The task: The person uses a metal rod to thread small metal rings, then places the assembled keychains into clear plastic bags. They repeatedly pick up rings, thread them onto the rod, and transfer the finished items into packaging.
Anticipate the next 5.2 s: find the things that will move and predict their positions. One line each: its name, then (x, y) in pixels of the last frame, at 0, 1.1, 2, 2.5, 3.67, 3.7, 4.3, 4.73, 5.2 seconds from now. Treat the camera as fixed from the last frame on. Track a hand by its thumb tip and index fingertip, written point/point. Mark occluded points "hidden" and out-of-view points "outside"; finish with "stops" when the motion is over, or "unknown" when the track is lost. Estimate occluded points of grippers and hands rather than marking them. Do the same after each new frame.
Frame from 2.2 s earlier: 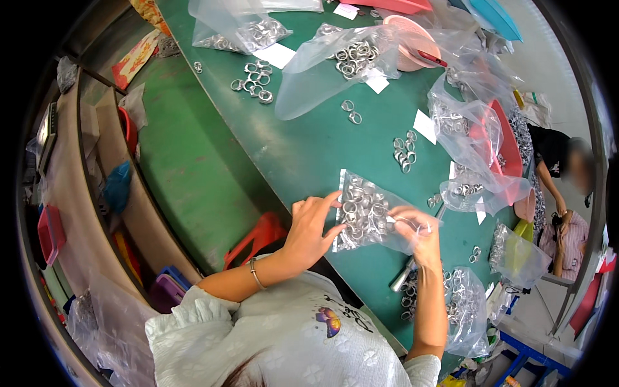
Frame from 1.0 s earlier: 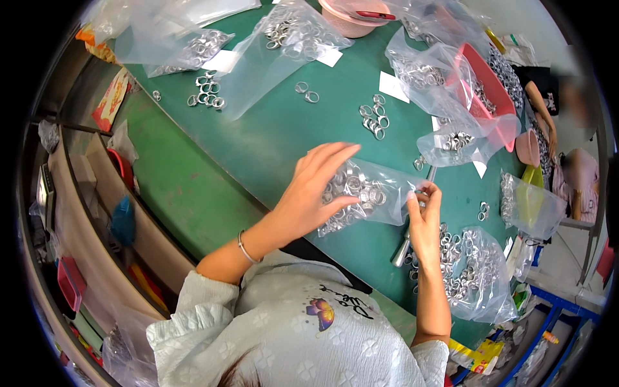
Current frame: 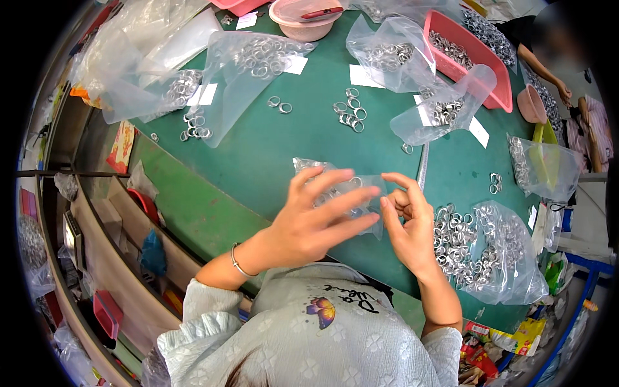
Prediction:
left hand: (336, 212)/(357, 205) (332, 227)/(348, 226) (381, 266)/(407, 257) (375, 270)/(391, 262) (366, 268)/(375, 254) stops
right hand: (383, 201)/(384, 176) (370, 215)/(374, 204) (413, 177)/(419, 185) (388, 201)/(390, 198) (377, 191)/(378, 188) (378, 191)/(378, 187) (385, 199)/(380, 184) (366, 201)/(362, 178) (372, 189)/(371, 185)

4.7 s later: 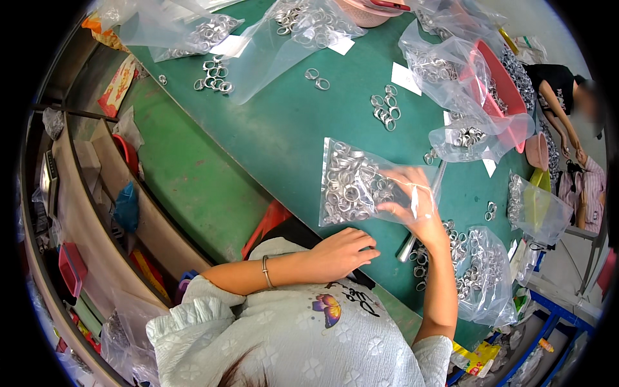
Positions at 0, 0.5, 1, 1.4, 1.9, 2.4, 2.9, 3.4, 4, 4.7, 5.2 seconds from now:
small clear zip bag for rings: (366, 186) (367, 185) (366, 185) (367, 185) (373, 184) (378, 190) (364, 158) (392, 164) (411, 176) (420, 191) (423, 196)
left hand: (364, 266)/(377, 254) (365, 264)/(377, 254) (365, 265)/(377, 255) (366, 263)/(378, 255) (346, 220)/(345, 188) (375, 224)/(347, 141) (350, 111)/(362, 95) (375, 100)/(411, 92) (396, 101)/(436, 103) (413, 116)/(452, 117) (416, 121)/(456, 118)
right hand: (384, 201)/(386, 178) (392, 191)/(391, 186) (398, 201)/(398, 196) (393, 196)/(393, 186) (414, 201)/(431, 185) (399, 202)/(391, 203) (445, 163)/(433, 140) (419, 201)/(415, 170) (447, 221)/(429, 197) (456, 245)/(436, 224) (456, 252)/(442, 226)

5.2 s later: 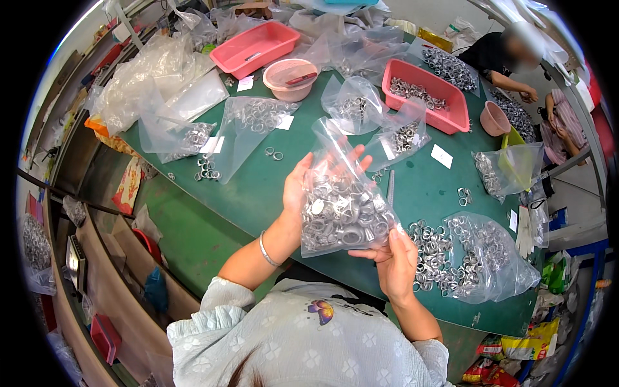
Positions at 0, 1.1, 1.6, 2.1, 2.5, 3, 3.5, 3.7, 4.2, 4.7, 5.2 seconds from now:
small clear zip bag for rings: (343, 199) (336, 198) (337, 196) (335, 193) (341, 204) (346, 206) (351, 198) (352, 194) (358, 201) (358, 211) (357, 217)
nearly empty clear plastic bag: hidden hidden hidden hidden hidden hidden hidden hidden (328, 42) (334, 49) (307, 47)
left hand: (317, 154)/(348, 138) (303, 150)/(332, 125) (304, 144)/(334, 120) (314, 142)/(349, 122) (332, 144)/(367, 133) (327, 137)/(358, 130) (343, 189)/(353, 162) (344, 184)/(354, 167) (323, 128)/(332, 98) (317, 69)/(319, 58) (274, 31)/(273, 29)
right hand: (395, 230)/(373, 216) (387, 228)/(374, 210) (376, 231)/(365, 211) (357, 233)/(374, 194) (359, 215)/(359, 206) (374, 206)/(365, 206) (382, 198)/(372, 195) (372, 199)/(372, 189) (367, 207)/(362, 204) (374, 216)/(369, 212) (375, 222)/(370, 216)

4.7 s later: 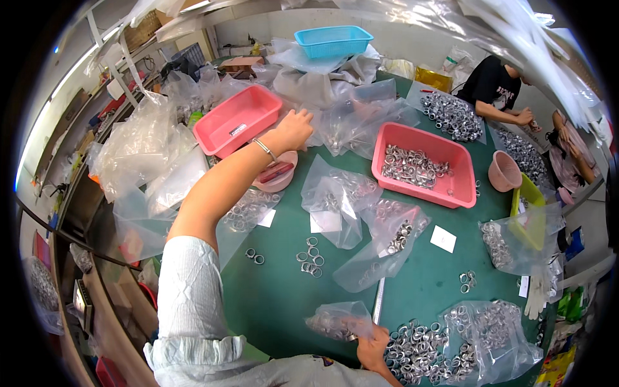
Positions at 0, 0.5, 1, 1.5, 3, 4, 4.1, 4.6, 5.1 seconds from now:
small clear zip bag for rings: (341, 321) (341, 324) (343, 324) (343, 323) (342, 323) (353, 317) (370, 324) (384, 370) (395, 374)
large clear plastic bag for rings: (366, 116) (366, 116) (366, 116) (366, 116) (366, 116) (289, 230) (268, 299) (259, 374) outside
nearly empty clear plastic bag: (315, 124) (288, 121) (298, 128) (282, 126) (270, 121) stops
left hand: (300, 148)/(302, 134) (252, 102)/(251, 100) (288, 121)/(288, 117) (247, 94)/(242, 107) (357, 133)/(350, 116) (268, 148)/(282, 150) (259, 185)/(274, 183) (247, 296)/(244, 278) (299, 386)/(294, 381)
right hand: (357, 326)/(353, 321) (360, 329)/(356, 322) (360, 328)/(355, 323) (361, 329)/(356, 321) (360, 326)/(356, 319) (379, 322)/(370, 318) (395, 329)/(385, 325) (422, 362)/(405, 364) (427, 367)/(420, 363)

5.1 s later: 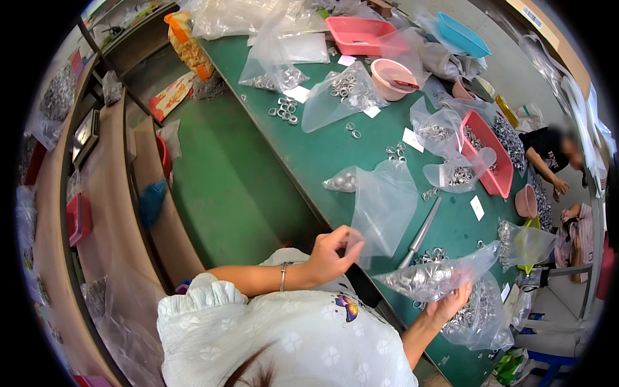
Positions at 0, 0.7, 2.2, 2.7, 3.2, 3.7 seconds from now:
small clear zip bag for rings: (437, 276) (385, 283) (376, 290) (402, 238) (380, 206) (386, 205)
left hand: (366, 251)/(361, 245) (391, 210)/(366, 229) (381, 237)/(412, 202) (375, 238)/(406, 207) (363, 165)/(374, 151) (372, 166)/(383, 148)
right hand: (466, 275)/(463, 268) (411, 242)/(388, 220) (389, 236)/(375, 224) (405, 224)/(398, 213) (392, 199)/(380, 187) (391, 204)/(388, 192)

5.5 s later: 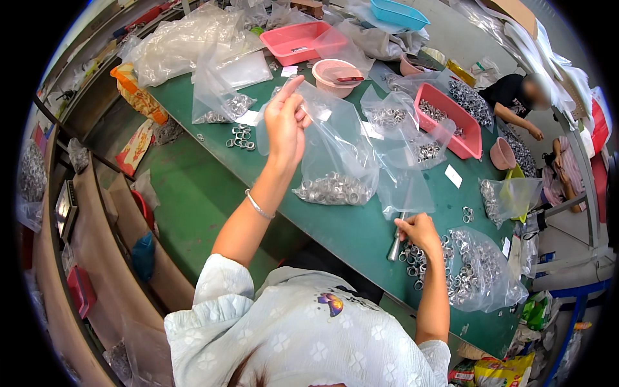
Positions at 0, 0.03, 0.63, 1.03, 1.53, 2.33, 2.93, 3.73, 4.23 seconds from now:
large clear plastic bag for rings: (331, 157) (332, 157) (334, 165) (342, 174) (349, 168) (354, 126) (346, 158) (343, 173) (387, 112)
left hand: (301, 96)/(303, 80) (301, 97)/(304, 80) (305, 115)/(309, 90) (327, 135)/(334, 99) (314, 132)/(319, 98) (357, 196)/(314, 124) (335, 186)/(329, 158) (349, 222)/(315, 180) (308, 211)/(289, 187)
right hand: (397, 222)/(403, 234) (395, 220)/(400, 227) (366, 162)/(364, 142) (356, 188)/(368, 178) (414, 186)/(425, 167) (354, 121)/(357, 110) (364, 147)/(383, 121) (369, 168)/(378, 169) (424, 32)/(428, 42)

